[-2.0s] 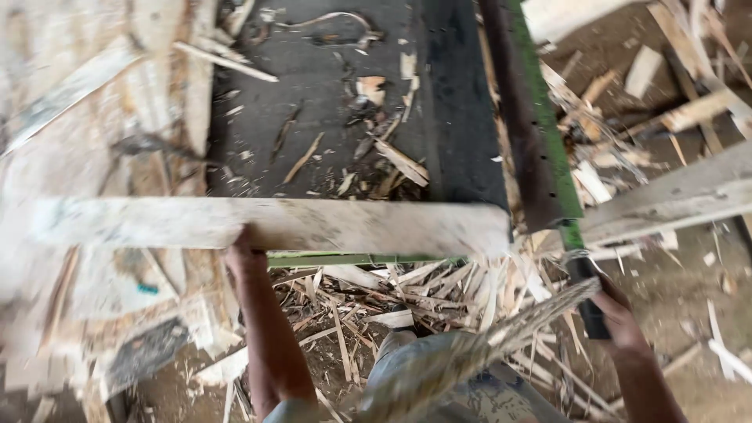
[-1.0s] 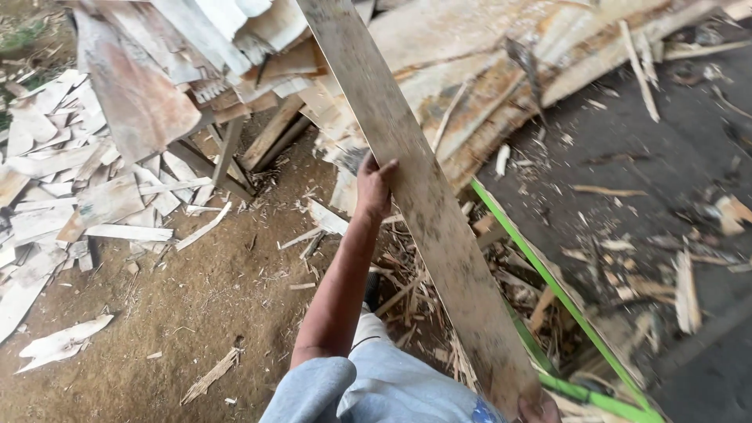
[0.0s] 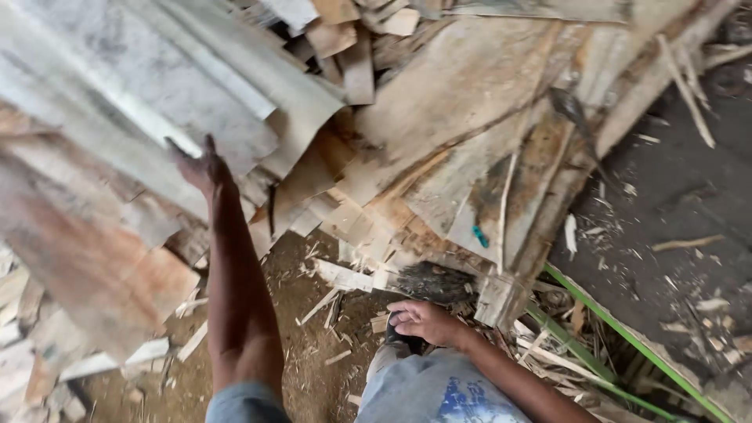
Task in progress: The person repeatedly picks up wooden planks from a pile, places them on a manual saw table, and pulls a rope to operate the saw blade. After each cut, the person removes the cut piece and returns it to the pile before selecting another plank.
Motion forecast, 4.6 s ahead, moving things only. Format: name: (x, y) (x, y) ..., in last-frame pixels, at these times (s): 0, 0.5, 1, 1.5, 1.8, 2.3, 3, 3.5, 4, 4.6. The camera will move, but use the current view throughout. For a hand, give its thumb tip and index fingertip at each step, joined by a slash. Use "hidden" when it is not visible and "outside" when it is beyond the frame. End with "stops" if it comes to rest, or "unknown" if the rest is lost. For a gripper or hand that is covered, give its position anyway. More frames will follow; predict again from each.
long pale veneer plank: (147, 76) (166, 90) (166, 90) (166, 90) (166, 90) (166, 90) (166, 90) (166, 90) hidden hidden
wide curved tan veneer sheet: (452, 82) (452, 82) (452, 82) (452, 82) (524, 80) (563, 99) (644, 183) outside outside outside
left hand: (219, 138)/(172, 137) (433, 288)/(428, 256) (363, 216)/(340, 210) (389, 226)/(363, 207) (388, 223)/(378, 208) (389, 217)/(387, 203) (500, 308)/(498, 281) (614, 400)/(600, 349) outside/(697, 402) (645, 389)/(616, 371)
right hand: (400, 328)/(391, 308) (485, 329)/(484, 315) (467, 287)/(464, 273) (413, 210)/(435, 198) (419, 196)/(437, 202) (502, 196)/(516, 200) (582, 294)/(598, 292) outside outside outside

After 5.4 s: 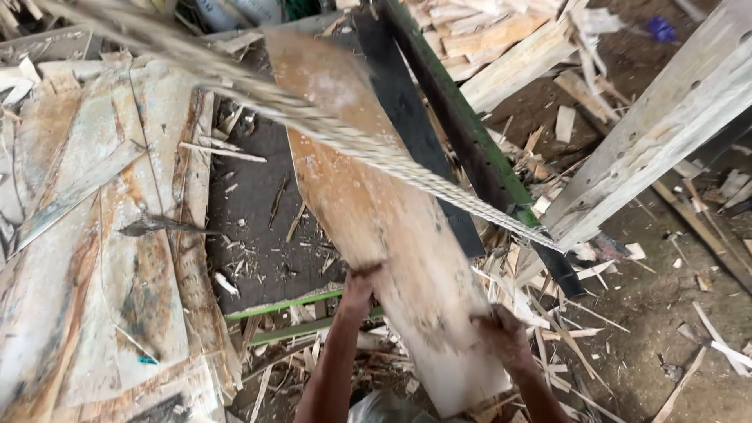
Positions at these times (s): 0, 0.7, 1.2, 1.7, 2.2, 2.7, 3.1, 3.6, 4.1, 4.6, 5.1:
wide curved tan veneer sheet: (382, 211) (386, 199) (399, 187) (403, 179) (393, 176) (397, 182) (399, 179) (395, 161) (397, 162) (402, 170) (388, 180)
green cutter blade lever with black handle: (464, 129) (464, 129) (461, 130) (452, 127) (449, 137) (452, 146) (447, 151) (449, 148) (456, 144) (454, 163) (468, 157)
braided rope: (317, 123) (317, 123) (289, 254) (300, 215) (300, 231) (338, 333) (338, 348) (385, 360) (482, 311) (434, 348) (438, 326)
left hand: (372, 275)/(384, 265) (397, 303)/(405, 294) (437, 292)/(427, 284) (437, 274)/(420, 272) (430, 251)/(423, 241) (432, 261)/(426, 261) (429, 255)/(426, 254) (417, 219)/(407, 215) (413, 217)/(405, 216) (412, 213)/(403, 211) (405, 232)/(394, 223)
right hand: (473, 322)/(474, 318) (489, 312)/(492, 302) (542, 276)/(525, 251) (517, 265)/(518, 234) (513, 264)/(518, 241) (517, 274)/(522, 250) (511, 287)/(519, 261) (511, 279)/(519, 256) (525, 264)/(525, 240) (508, 292)/(511, 266) (522, 283)/(524, 256)

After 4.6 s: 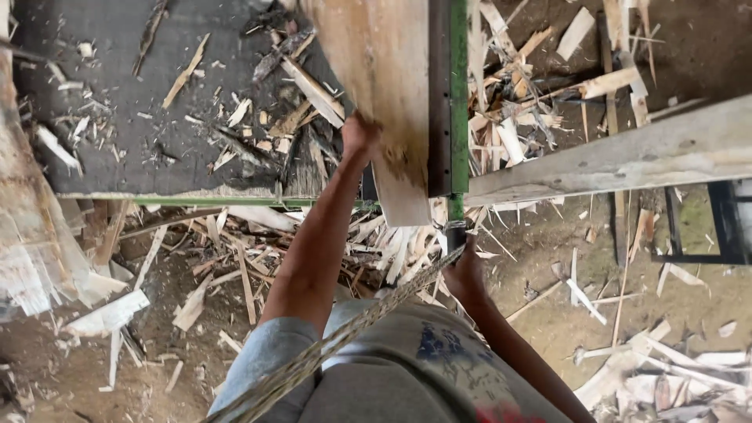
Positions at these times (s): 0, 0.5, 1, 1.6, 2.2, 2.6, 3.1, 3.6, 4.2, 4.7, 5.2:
wide curved tan veneer sheet: (382, 59) (350, 68) (337, 102) (341, 69) (336, 41) (317, 51) (215, 65) (165, 102) (162, 125) (198, 128) (120, 100)
green cutter blade lever with black handle: (450, 94) (470, 113) (483, 135) (459, 83) (459, 83) (459, 83) (459, 83) (459, 83) (459, 83) (459, 83) hidden
braided rope: (335, 341) (337, 352) (242, 349) (53, 151) (53, 151) (53, 151) (53, 151) (53, 151) (53, 151) (53, 151) hidden
left hand: (376, 127)/(366, 119) (358, 154)/(348, 137) (350, 235)/(346, 224) (327, 235)/(330, 228) (400, 126)/(369, 106) (324, 110)/(320, 92) (231, 177)/(237, 170) (244, 204)/(258, 203) (235, 222)/(247, 216) (185, 220)/(191, 212) (37, 250)/(44, 234)
right hand: (448, 263)/(464, 236) (466, 276)/(483, 244) (475, 272)/(466, 257) (383, 287)/(396, 258) (382, 308)/(389, 274) (370, 317)/(368, 276) (380, 300)/(366, 268) (428, 302)/(442, 285) (426, 292)/(442, 268) (388, 304)/(392, 283) (348, 256)/(344, 240)

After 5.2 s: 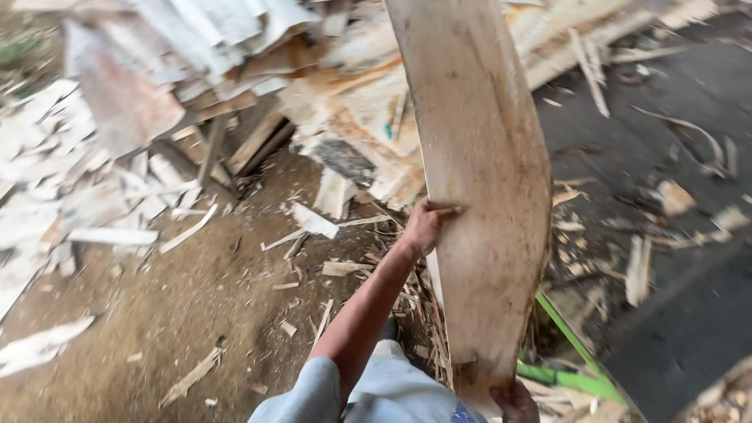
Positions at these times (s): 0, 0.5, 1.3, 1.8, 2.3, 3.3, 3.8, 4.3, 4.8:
wide curved tan veneer sheet: (482, 165) (362, 83) (225, 2) stops
narrow orange-stained veneer strip: (394, 112) (394, 112) (394, 112) (394, 112) (394, 112) (498, 116) (532, 111) (563, 140) (590, 205)
left hand: (456, 209)/(463, 205) (295, 51)/(301, 52) (323, 190)/(332, 189) (360, 193)/(366, 188) (379, 170)/(384, 148) (374, 189)/(392, 162) (383, 182)/(392, 161) (384, 188)/(391, 163) (381, 197)/(391, 167)
right hand: (490, 389)/(495, 375) (403, 194)/(409, 188) (359, 225)/(362, 222) (341, 110)/(334, 101) unknown

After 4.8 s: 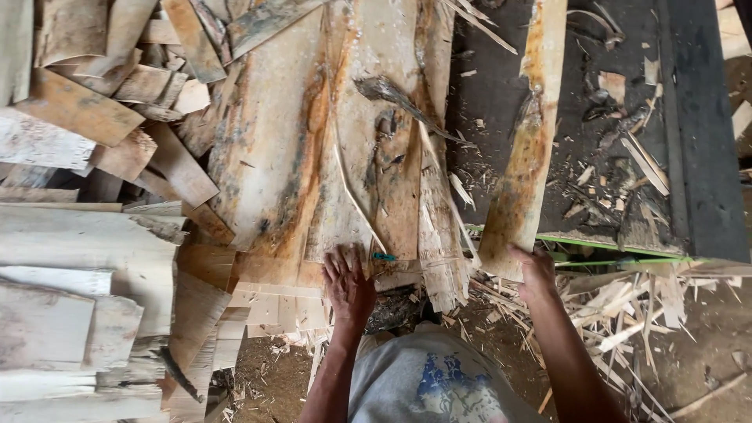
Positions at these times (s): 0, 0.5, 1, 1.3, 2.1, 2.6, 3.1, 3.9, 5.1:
narrow orange-stained veneer strip: (535, 123) (583, 158) (609, 144) (670, 127) (659, 136) (667, 143) (673, 135) (660, 135) (633, 115)
braided rope: hidden hidden outside outside outside outside (718, 194) (748, 345) outside
left hand: (374, 275)/(353, 244) (375, 266)/(357, 238) (631, 221)/(590, 180) (651, 201)/(646, 160) (633, 282)/(620, 270) (643, 283)/(624, 259) (649, 275)/(631, 255) (650, 272)/(636, 253) (615, 214)/(613, 212)
right hand: (508, 245)/(513, 249) (542, 310)/(537, 300) (571, 323)/(571, 311) (606, 307)/(619, 290) (648, 282)/(633, 274) outside outside outside outside

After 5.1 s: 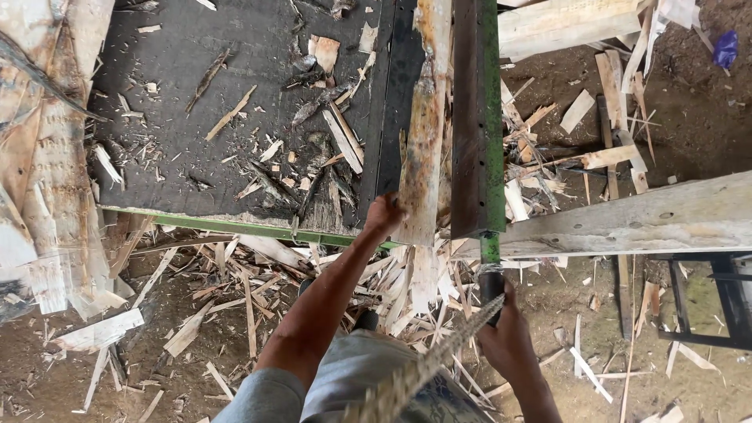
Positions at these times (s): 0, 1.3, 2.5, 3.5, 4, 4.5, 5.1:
narrow orange-stained veneer strip: (427, 100) (417, 86) (432, 142) (444, 160) (453, 172) (452, 175) (444, 175)
green cutter blade lever with black handle: (478, 123) (504, 128) (536, 135) (530, 142) (538, 148) (533, 157) (512, 168)
braided rope: (423, 367) (238, 363) (257, 375) (367, 412) (431, 414) (452, 419) (446, 413)
left hand: (401, 213)/(398, 211) (377, 262)/(364, 229) (397, 329)/(399, 312) (415, 332)/(415, 287) (427, 336)/(425, 297) (428, 331)/(417, 292) (423, 321)/(411, 284)
right hand: (477, 315)/(499, 277) (466, 338)/(494, 308) (502, 356)/(521, 314) (503, 360)/(525, 320) (512, 363)/(530, 321) (513, 364)/(532, 322) (489, 356)/(514, 315)

